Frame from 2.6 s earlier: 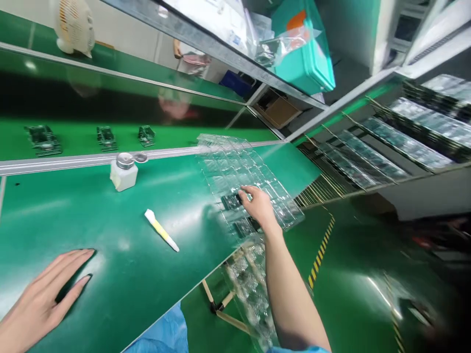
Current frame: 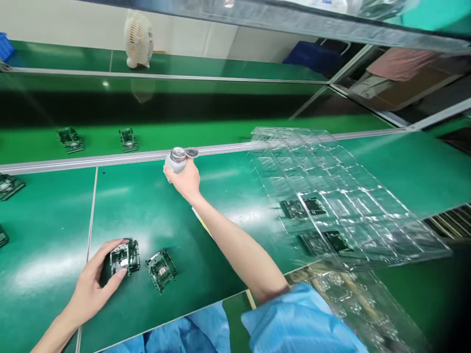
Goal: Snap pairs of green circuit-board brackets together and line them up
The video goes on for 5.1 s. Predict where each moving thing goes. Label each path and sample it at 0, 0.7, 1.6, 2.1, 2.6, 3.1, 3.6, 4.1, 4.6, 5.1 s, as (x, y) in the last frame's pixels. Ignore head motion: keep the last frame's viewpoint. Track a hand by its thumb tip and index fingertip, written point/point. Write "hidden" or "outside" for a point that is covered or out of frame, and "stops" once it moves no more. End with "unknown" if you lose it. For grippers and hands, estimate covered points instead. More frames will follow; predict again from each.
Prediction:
green circuit-board bracket: (124, 257) (125, 257) (112, 271) (109, 270) (118, 270) (112, 258) (112, 258) (107, 275) (110, 280) (128, 284)
green circuit-board bracket: (161, 269) (161, 269) (160, 277) (153, 263) (148, 268) (140, 288) (165, 255) (130, 279) (138, 287) (155, 281)
white dispenser bottle with metal cap: (176, 163) (234, 154) stops
left hand: (121, 263)/(123, 241) (116, 276)/(109, 239) (119, 267)/(126, 245) (106, 266)/(117, 256) (114, 263)/(126, 252) (136, 274)/(149, 260) (106, 285)/(106, 243) (114, 295)/(115, 252) (115, 304)/(117, 255) (127, 310)/(128, 258)
right hand: (168, 163)/(180, 154) (214, 214)/(225, 183) (154, 283)/(161, 239) (145, 274)/(155, 239) (139, 282)/(150, 244) (133, 295)/(148, 255) (151, 273)/(163, 238) (126, 291)/(131, 253) (130, 298)/(135, 257) (144, 303)/(152, 249)

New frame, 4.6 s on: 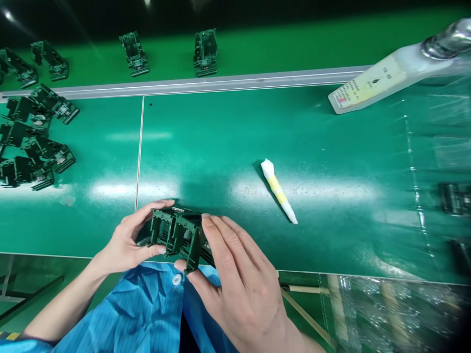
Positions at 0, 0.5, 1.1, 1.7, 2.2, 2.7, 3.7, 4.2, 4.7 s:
green circuit-board bracket: (163, 228) (189, 248) (172, 238) (172, 234) (160, 206) (168, 224) outside outside outside
green circuit-board bracket: (189, 240) (208, 239) (204, 243) (202, 239) (249, 230) (261, 227) (197, 232) outside outside
left hand: (166, 248)/(168, 204) (181, 262)/(189, 217) (168, 257)/(164, 214) (173, 252)/(170, 209) (143, 227)/(157, 245) (176, 236)/(166, 214) unknown
right hand: (184, 252)/(193, 213) (201, 263)/(209, 207) (193, 259)/(219, 212) (200, 257)/(214, 217) (256, 265)/(253, 269) (265, 243)/(290, 207) (193, 238)/(203, 205) outside outside

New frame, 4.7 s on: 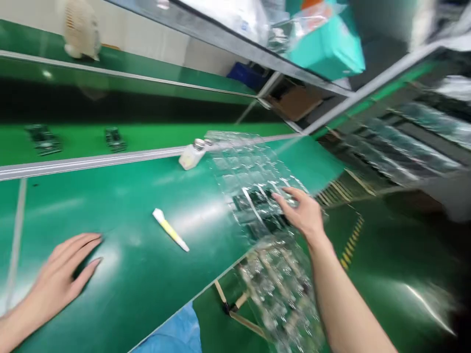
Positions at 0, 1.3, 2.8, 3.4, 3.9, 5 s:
green circuit-board bracket: (43, 139) (41, 168) (52, 296) (48, 302) (48, 327) (58, 308)
green circuit-board bracket: (115, 139) (58, 161) (96, 276) (99, 280) outside (92, 297)
left hand: (101, 257)/(106, 239) (73, 219)/(79, 205) (56, 285)/(56, 282) (55, 299)/(49, 266) (98, 326)/(111, 317) (56, 328)/(49, 282)
right hand: (268, 189)/(271, 190) (48, 178)/(49, 150) (94, 293)/(99, 256) (97, 300)/(102, 258) outside/(104, 319) (102, 304)/(89, 271)

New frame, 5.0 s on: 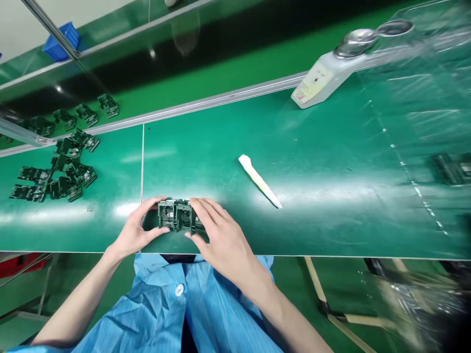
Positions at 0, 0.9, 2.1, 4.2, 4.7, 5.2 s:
green circuit-board bracket: (168, 214) (177, 207) (168, 213) hidden (157, 203) (156, 200)
green circuit-board bracket: (187, 217) (196, 208) (183, 212) (205, 210) (212, 205) (210, 194)
left hand: (167, 225)/(163, 198) (179, 223)/(174, 192) (170, 230)/(169, 196) unknown
right hand: (194, 227)/(186, 198) (204, 220)/(196, 191) (192, 231)/(184, 191) (206, 230)/(203, 234) (213, 227)/(209, 223) (232, 183)/(208, 183)

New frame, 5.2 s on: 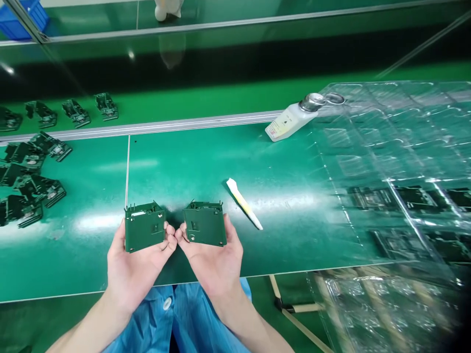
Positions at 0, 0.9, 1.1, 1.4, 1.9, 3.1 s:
green circuit-board bracket: (144, 227) (161, 232) (159, 233) (154, 237) (148, 240) (160, 237)
green circuit-board bracket: (205, 223) (185, 231) (186, 230) (186, 230) (186, 230) (188, 236)
yellow and white cleaning swab pen: (244, 204) (244, 204) (244, 204) (242, 203) (243, 214) (228, 239)
left hand: (126, 212)/(153, 211) (161, 244)/(160, 212) (158, 244)/(155, 212) (153, 253)/(148, 213) (147, 251)/(144, 214) (178, 250)/(186, 225)
right hand: (223, 210)/(201, 208) (183, 246)/(184, 214) (202, 244)/(209, 203) (238, 206)/(240, 198) (246, 216)/(243, 217) (218, 241)/(217, 234)

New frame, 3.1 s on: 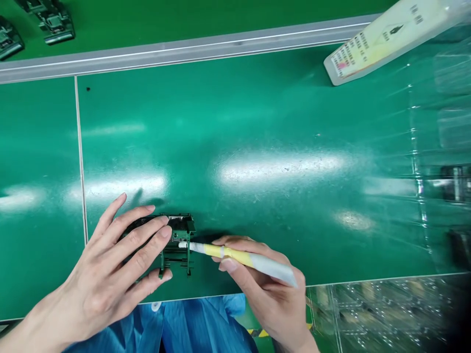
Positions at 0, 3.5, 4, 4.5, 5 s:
green circuit-board bracket: (144, 230) (130, 234) (130, 234) (130, 234) (135, 235)
yellow and white cleaning swab pen: (241, 258) hidden hidden (275, 284) (219, 262)

